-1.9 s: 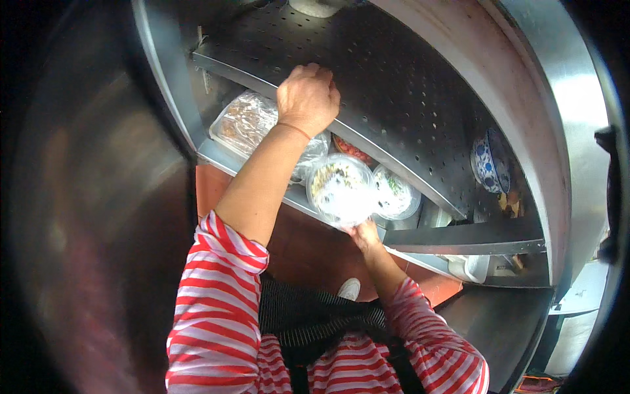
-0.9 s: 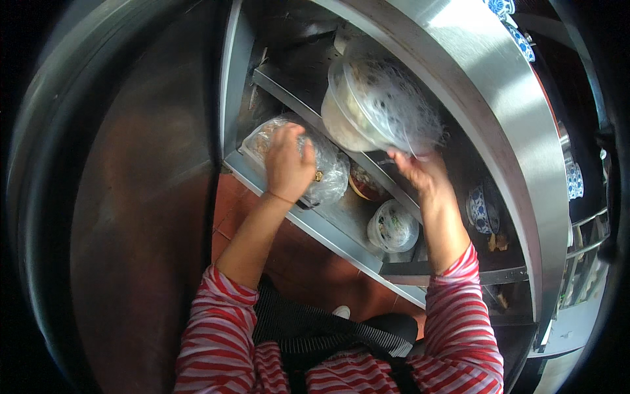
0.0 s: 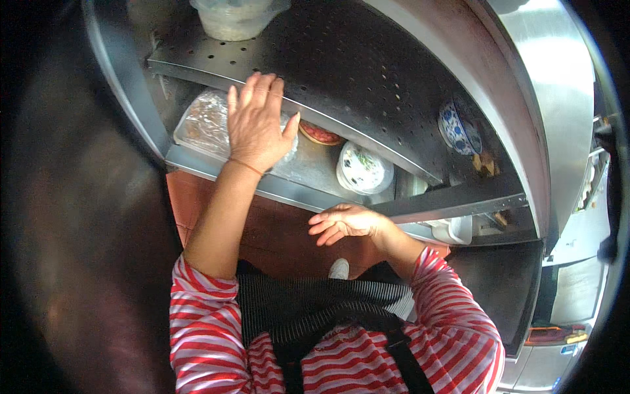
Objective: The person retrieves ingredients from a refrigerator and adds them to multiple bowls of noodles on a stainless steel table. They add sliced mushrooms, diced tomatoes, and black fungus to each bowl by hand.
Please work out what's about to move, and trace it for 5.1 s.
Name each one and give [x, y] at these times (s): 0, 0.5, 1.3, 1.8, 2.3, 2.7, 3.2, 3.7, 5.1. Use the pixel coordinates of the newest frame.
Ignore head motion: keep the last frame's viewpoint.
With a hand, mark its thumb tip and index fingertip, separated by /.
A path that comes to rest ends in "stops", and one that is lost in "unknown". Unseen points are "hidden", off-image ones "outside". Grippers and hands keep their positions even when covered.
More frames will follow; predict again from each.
wrapped stack of clear plastic food tubs with green garnish: [365, 168] [368, 168] [367, 223] [381, 89] [368, 42] [356, 35] [347, 9] hidden hidden
left hand: [295, 113]/[279, 79] [297, 114]/[286, 78] [282, 125]/[273, 86] [295, 116]/[281, 91] [319, 100]/[291, 68] [316, 94]/[288, 61] [291, 95]/[261, 65] [287, 93]/[254, 63] [323, 75]/[300, 44]
right hand: [327, 216]/[314, 224] [366, 178]/[358, 180] [401, 210]/[389, 198] [418, 117]/[412, 112] [402, 67]/[400, 66] [373, 53]/[381, 48] [355, 14]/[363, 11] [347, 11]/[356, 10] [477, 120]/[469, 113]

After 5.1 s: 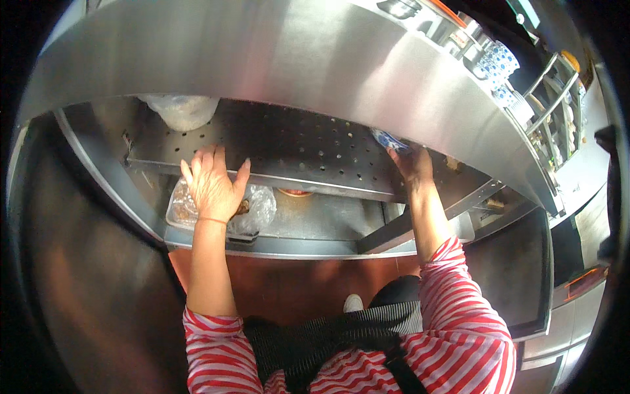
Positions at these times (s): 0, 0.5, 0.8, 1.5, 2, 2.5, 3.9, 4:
blue-and-white bowl of dark food: [393, 142] [325, 120] [295, 115] [263, 87] [267, 83] [247, 102] hidden hidden
left hand: [245, 166]/[222, 146] [240, 177]/[215, 159] [237, 181]/[210, 162] [239, 174]/[215, 155] [243, 176]/[218, 157] [238, 177]/[213, 160] [325, 110]/[364, 78] [325, 108]/[362, 81]
right hand: [411, 135]/[404, 130] [357, 141]/[346, 138] [329, 125]/[320, 125] [285, 78]/[284, 79] [289, 75]/[287, 80] [324, 188]/[320, 171] [553, 179]/[551, 159] [553, 179]/[552, 160]

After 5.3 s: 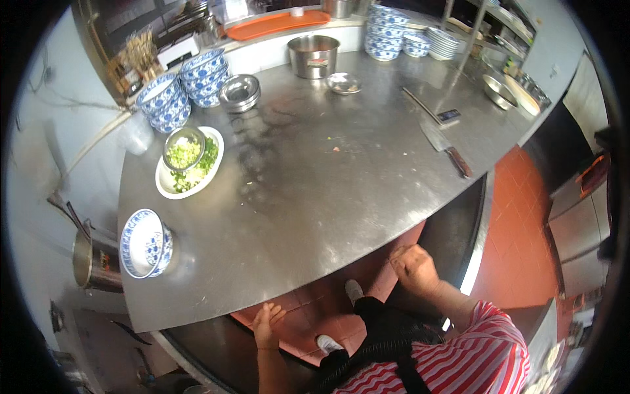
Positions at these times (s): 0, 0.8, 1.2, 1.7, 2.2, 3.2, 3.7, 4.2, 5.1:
plain stainless steel fridge door: [217, 355] [271, 353] [280, 282] stops
stainless steel fridge door with blue label: [455, 246] [434, 243] hidden hidden hidden hidden [479, 243] stops
left hand: [264, 309]/[267, 304] outside [438, 377]/[422, 380] [499, 316]/[494, 320] [545, 231]/[543, 232] [572, 258]/[569, 256] [585, 292]/[584, 293] [579, 330]/[576, 333] unknown
right hand: [400, 271]/[397, 263] [446, 286]/[446, 272] [434, 317]/[432, 309] [425, 283]/[419, 271] [516, 263]/[509, 264] [571, 320]/[570, 324] [564, 335]/[562, 342] [552, 359]/[549, 361] unknown

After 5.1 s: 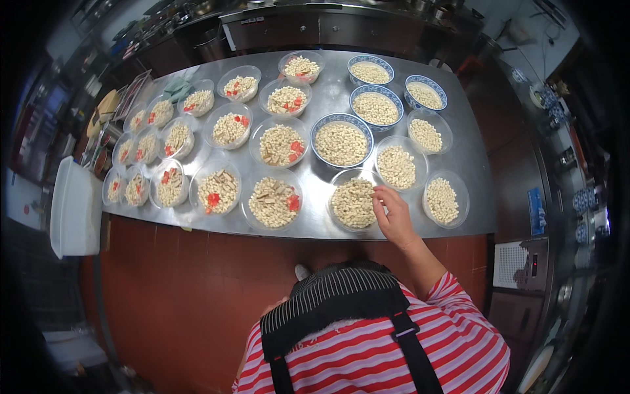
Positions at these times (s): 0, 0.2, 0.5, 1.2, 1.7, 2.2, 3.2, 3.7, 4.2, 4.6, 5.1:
clear plastic bowl of plain noodles: [444, 200] [444, 200] [444, 200] [444, 200] [444, 200] [444, 200] [473, 182] [479, 150] [481, 143] stops
clear plastic bowl of plain noodles: [355, 202] [355, 202] [355, 202] [355, 202] [355, 202] [355, 202] [361, 210] [415, 233] [463, 206] [466, 191] [466, 191]
clear plastic bowl of plain noodles: [397, 165] [397, 165] [397, 165] [397, 165] [397, 165] [397, 165] [397, 165] [397, 165] [397, 165] [397, 165] [415, 185]
left hand: [286, 299]/[284, 297] [258, 281]/[256, 276] [254, 273]/[251, 266] [266, 269]/[262, 260] [299, 280]/[296, 272] [351, 236]/[336, 226] [353, 226]/[352, 215] [411, 244]/[406, 233] [460, 214]/[456, 206] [435, 198]/[426, 203] [429, 201]/[430, 203]
right hand: [377, 202]/[376, 196] [351, 217]/[350, 212] [345, 219]/[345, 215] [355, 221]/[354, 218] [383, 260]/[388, 270] [452, 291]/[450, 289] [484, 203]/[481, 196] [492, 164]/[488, 162] [495, 171]/[485, 177] [500, 176]/[491, 180] [489, 156]/[485, 156]

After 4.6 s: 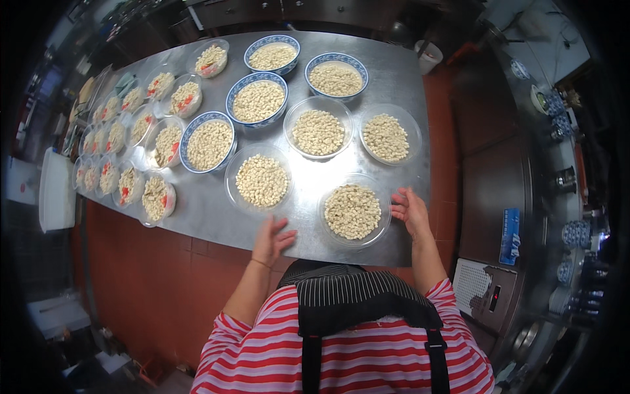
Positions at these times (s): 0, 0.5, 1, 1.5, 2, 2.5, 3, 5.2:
plain stainless steel fridge door: [479, 108] [479, 108] [479, 108] [479, 108] [479, 108] [479, 108] [475, 96] hidden
clear plastic bowl of plain noodles: [261, 179] [275, 189] [281, 183] [294, 185] stops
left hand: [272, 214]/[277, 215] [271, 214]/[280, 215] [280, 211]/[291, 214] [400, 263]/[398, 261] [477, 235]/[471, 230] [495, 150]/[490, 147] [497, 101]/[490, 99] unknown
right hand: [409, 188]/[398, 189] [396, 156]/[397, 155] [423, 200]/[421, 199] [448, 290]/[443, 292] [502, 225]/[498, 225] [511, 162]/[508, 162] [503, 118]/[501, 124] [481, 126]/[480, 126]

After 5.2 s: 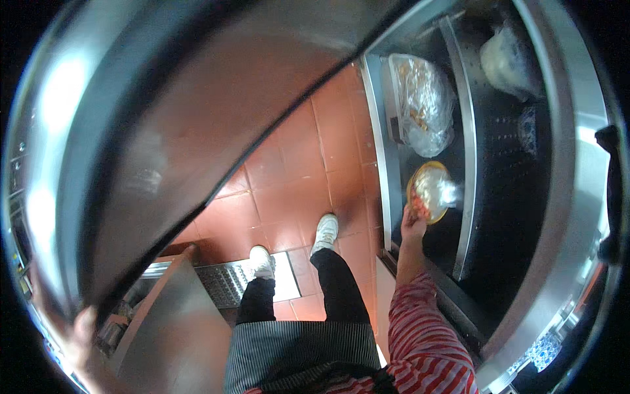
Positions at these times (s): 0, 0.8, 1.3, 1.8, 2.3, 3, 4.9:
yellow bowl with diced tomatoes: [429, 192] outside outside outside outside outside outside
clear plastic bag of sliced mushrooms: [448, 193] outside outside outside outside outside hidden
right hand: [422, 210]/[420, 203] outside outside outside outside unknown

